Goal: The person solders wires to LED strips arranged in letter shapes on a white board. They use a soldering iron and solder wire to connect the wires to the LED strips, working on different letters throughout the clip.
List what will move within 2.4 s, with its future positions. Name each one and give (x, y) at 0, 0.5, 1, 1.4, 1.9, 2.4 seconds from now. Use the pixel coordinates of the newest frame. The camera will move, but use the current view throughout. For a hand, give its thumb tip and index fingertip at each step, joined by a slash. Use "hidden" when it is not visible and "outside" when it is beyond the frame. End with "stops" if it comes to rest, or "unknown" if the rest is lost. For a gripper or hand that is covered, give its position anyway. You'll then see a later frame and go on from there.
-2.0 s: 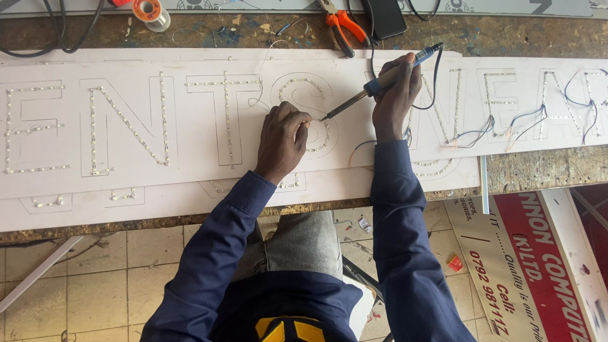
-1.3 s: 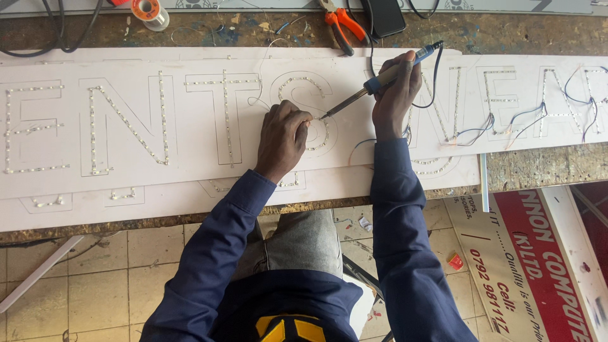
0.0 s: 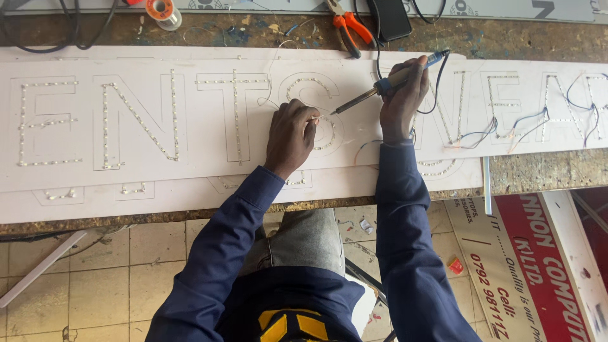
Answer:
blue-handled soldering iron: (385, 85) (398, 71) (397, 64) (397, 59) (395, 58) (391, 50)
thin piece of solder wire: (268, 97) (270, 82) (272, 76) (269, 45) (256, 47) (262, 44)
left hand: (311, 122)/(317, 119) (307, 111)/(309, 110) (308, 119)/(309, 118) (255, 58)/(260, 59) (248, 59)/(248, 58) (249, 55)/(248, 57)
right hand: (425, 58)/(405, 66) (442, 59)/(424, 63) (429, 61)/(418, 66) (430, 61)/(417, 59) (428, 59)/(414, 57) (429, 60)/(413, 54)

